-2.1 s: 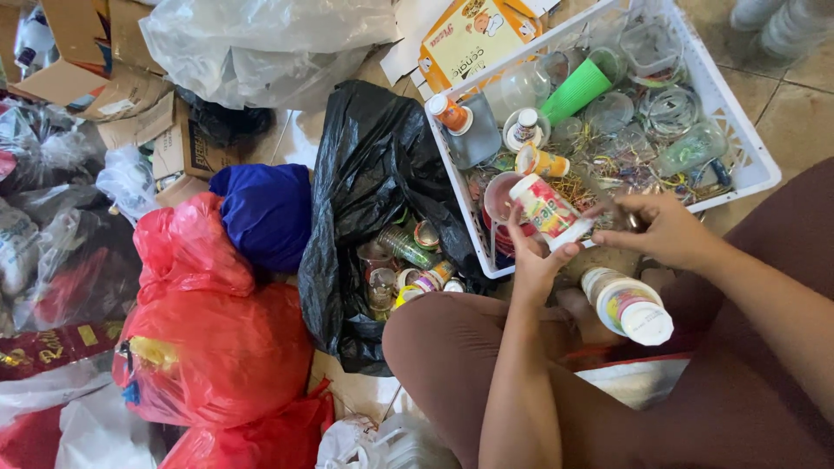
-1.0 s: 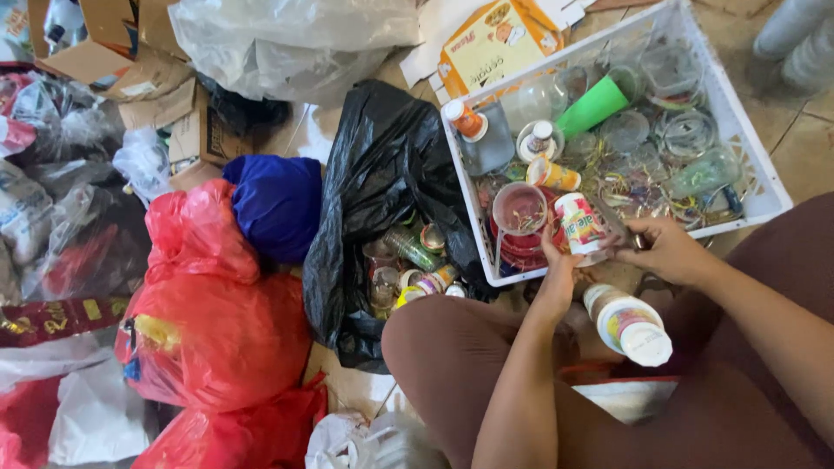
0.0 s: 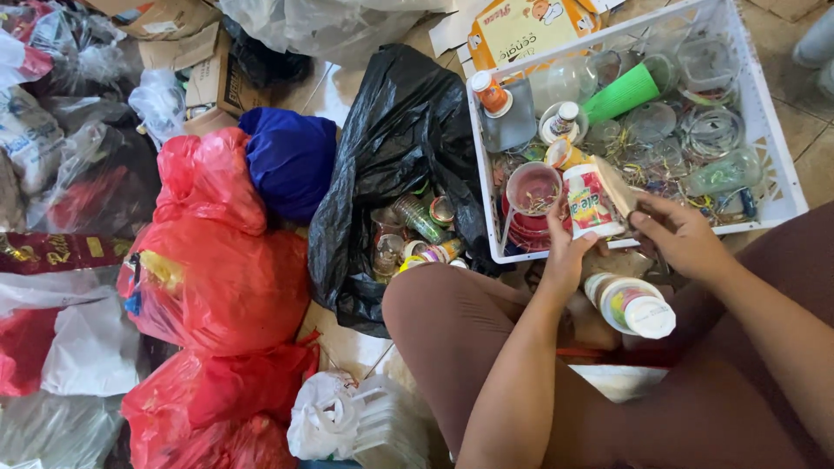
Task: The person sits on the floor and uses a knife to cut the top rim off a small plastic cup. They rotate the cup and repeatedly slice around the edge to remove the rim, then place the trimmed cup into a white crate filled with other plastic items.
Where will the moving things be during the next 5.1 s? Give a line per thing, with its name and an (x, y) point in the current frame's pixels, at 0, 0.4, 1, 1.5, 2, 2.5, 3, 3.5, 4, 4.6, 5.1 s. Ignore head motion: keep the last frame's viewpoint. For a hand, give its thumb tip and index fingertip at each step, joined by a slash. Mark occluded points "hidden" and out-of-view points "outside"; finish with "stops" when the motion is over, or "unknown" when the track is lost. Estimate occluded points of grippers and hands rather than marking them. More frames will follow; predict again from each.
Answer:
white plastic cup with red and yellow label: (592, 202) (591, 204) (626, 227) (624, 224) (620, 219) (596, 208) (587, 205) (557, 195) (538, 190) (550, 195) (597, 206)
knife with dark handle: (623, 199) (621, 196) (662, 193) (644, 197) (638, 197) (670, 191) (669, 204) (619, 204) (616, 212) (619, 212) (629, 198)
left hand: (590, 237)/(565, 193) (607, 242)/(562, 189) (641, 264)/(581, 191) (641, 260)/(582, 191) (637, 259)/(582, 189) (622, 246)/(567, 184) (613, 236)/(556, 183) (576, 232)/(524, 177) (558, 226)/(500, 177) (567, 235)/(513, 181) (611, 249)/(557, 187)
right hand: (639, 221)/(631, 201) (638, 219)/(626, 181) (679, 182)/(666, 215) (661, 191)/(666, 223) (653, 195)/(660, 229) (645, 204)/(633, 196) (640, 210)/(648, 199) (633, 212)/(637, 226) (629, 219)/(633, 228) (632, 217)/(638, 224) (638, 203)/(627, 220)

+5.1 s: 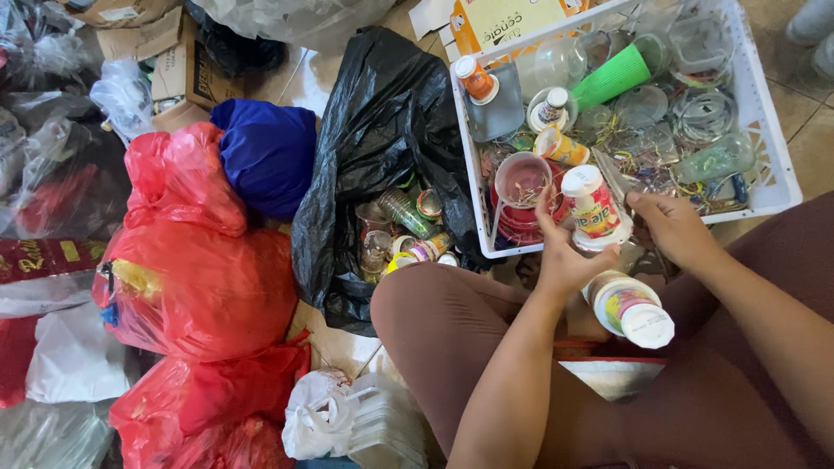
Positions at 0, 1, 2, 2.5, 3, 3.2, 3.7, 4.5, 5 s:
white plastic cup with red and yellow label: (594, 206) (552, 194) (591, 201) (599, 207) (595, 203) (592, 200) (608, 204) (532, 185) (522, 184)
knife with dark handle: (625, 193) (610, 210) (628, 198) (647, 184) (647, 184) (650, 180) (644, 200) (610, 205) (607, 214)
left hand: (610, 252)/(552, 186) (578, 231)/(511, 184) (612, 246)/(544, 183) (615, 236)/(542, 183) (613, 240)/(542, 184) (613, 239)/(540, 183) (624, 250)/(552, 185) (554, 224)/(485, 187) (534, 226)/(469, 185)
right hand: (635, 199)/(623, 216) (621, 212)/(627, 238) (641, 197)/(634, 223) (634, 210)/(632, 203) (633, 210)/(630, 205) (638, 207)/(631, 198) (647, 191)/(642, 223) (632, 207)/(638, 230) (628, 215)/(631, 216)

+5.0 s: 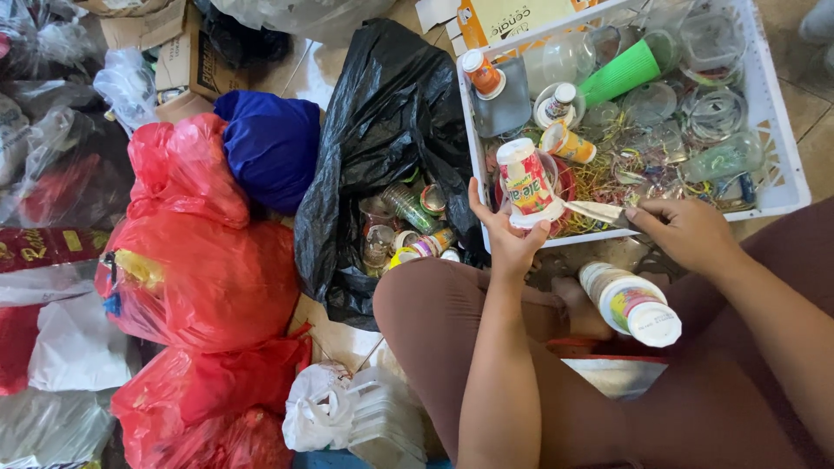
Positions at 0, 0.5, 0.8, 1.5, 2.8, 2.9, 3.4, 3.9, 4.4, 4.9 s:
white plastic cup with red and yellow label: (528, 182) (531, 180) (549, 181) (543, 182) (541, 184) (549, 185) (560, 190) (547, 187) (530, 179) (530, 179)
left hand: (539, 224)/(474, 182) (552, 222)/(484, 182) (573, 223)/(503, 183) (572, 217)/(504, 187) (577, 218)/(495, 183) (585, 215)/(504, 183) (595, 213)/(519, 183) (586, 211)/(514, 185) (566, 210)/(501, 180) (551, 214)/(516, 174)
right hand: (634, 215)/(636, 216) (633, 217)/(632, 225) (638, 213)/(634, 216) (635, 210)/(633, 213) (634, 210)/(630, 222) (634, 208)/(632, 233) (635, 203)/(643, 236) (633, 206)/(637, 234) (636, 209)/(635, 218) (634, 212)/(629, 223)

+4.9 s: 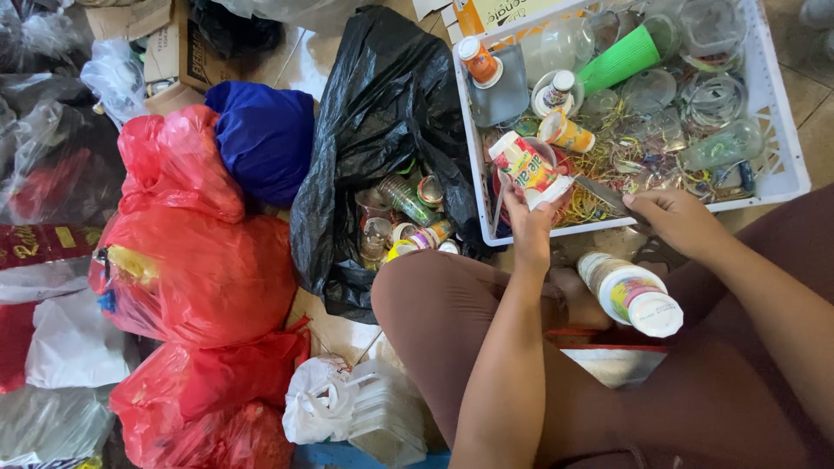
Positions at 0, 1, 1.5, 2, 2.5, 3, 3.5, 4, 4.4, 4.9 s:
white plastic cup with red and yellow label: (528, 169) (540, 169) (544, 166) (540, 169) (553, 165) (585, 171) (576, 170) (539, 168) (551, 173) (561, 177)
knife with dark handle: (615, 201) (614, 201) (614, 205) (614, 210) (613, 204) (616, 184) (619, 184) (612, 193) (619, 193) (622, 184)
left hand: (549, 206)/(513, 165) (558, 205)/(517, 168) (535, 199)/(520, 166) (527, 202)/(516, 167) (554, 206)/(525, 166) (595, 212)/(550, 170) (598, 210)/(540, 172) (577, 198)/(513, 172) (596, 204)/(519, 170) (602, 207)/(528, 170)

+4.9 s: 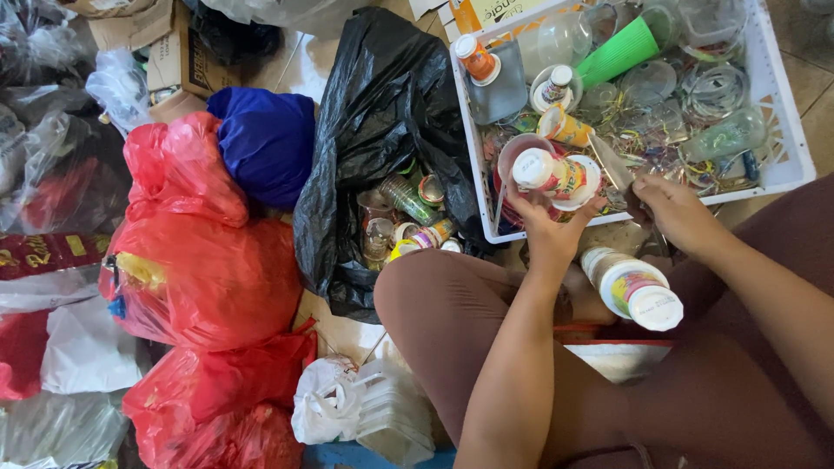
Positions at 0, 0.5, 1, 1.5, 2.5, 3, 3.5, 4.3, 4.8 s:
white plastic cup with red and yellow label: (556, 176) (564, 178) (557, 169) (537, 165) (600, 185) (597, 185) (557, 172) (594, 179) (601, 186)
knife with dark handle: (622, 180) (624, 181) (619, 184) (610, 195) (654, 183) (656, 185) (654, 188) (657, 177) (660, 162)
left hand: (599, 205)/(524, 169) (603, 209)/(524, 168) (588, 209)/(513, 162) (577, 201)/(503, 166) (617, 222)/(550, 167) (618, 219)/(547, 166) (585, 203)/(509, 170) (621, 227)/(551, 164) (609, 215)/(578, 174)
right hand: (641, 187)/(628, 199) (641, 184)/(624, 186) (641, 190)/(631, 197) (634, 199)/(625, 212) (636, 193)/(636, 195) (638, 195)/(636, 195) (636, 203)/(634, 201) (634, 196)/(625, 168) (638, 198)/(631, 173)

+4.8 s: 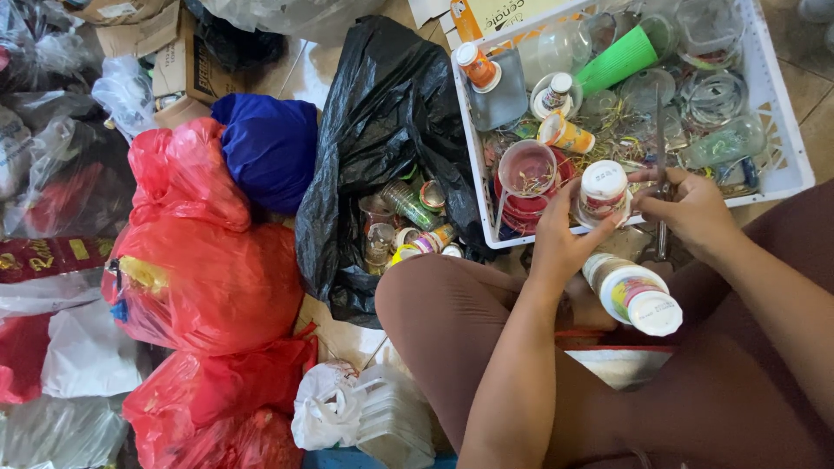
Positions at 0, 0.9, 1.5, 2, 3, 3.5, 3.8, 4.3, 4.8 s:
white plastic cup with red and yellow label: (602, 193) (532, 186) (515, 189) (509, 189) (514, 190) (509, 186) (506, 183) (507, 182) (527, 194)
knife with dark handle: (661, 169) (607, 197) (600, 202) (600, 205) (601, 205) (600, 203) (600, 201) (597, 205) (658, 200)
left hand: (611, 222)/(580, 181) (549, 208)/(514, 175) (526, 211)/(502, 176) (520, 211)/(495, 179) (524, 210)/(500, 177) (525, 202)/(497, 176) (523, 198)/(492, 175) (524, 195)/(494, 176) (549, 193)/(521, 179)
right hand: (639, 205)/(632, 181) (625, 207)/(628, 195) (620, 211)/(612, 191) (622, 213)/(607, 192) (623, 215)/(611, 194) (620, 213)/(609, 193) (621, 210)/(611, 189) (615, 216)/(607, 198) (620, 210)/(628, 191)

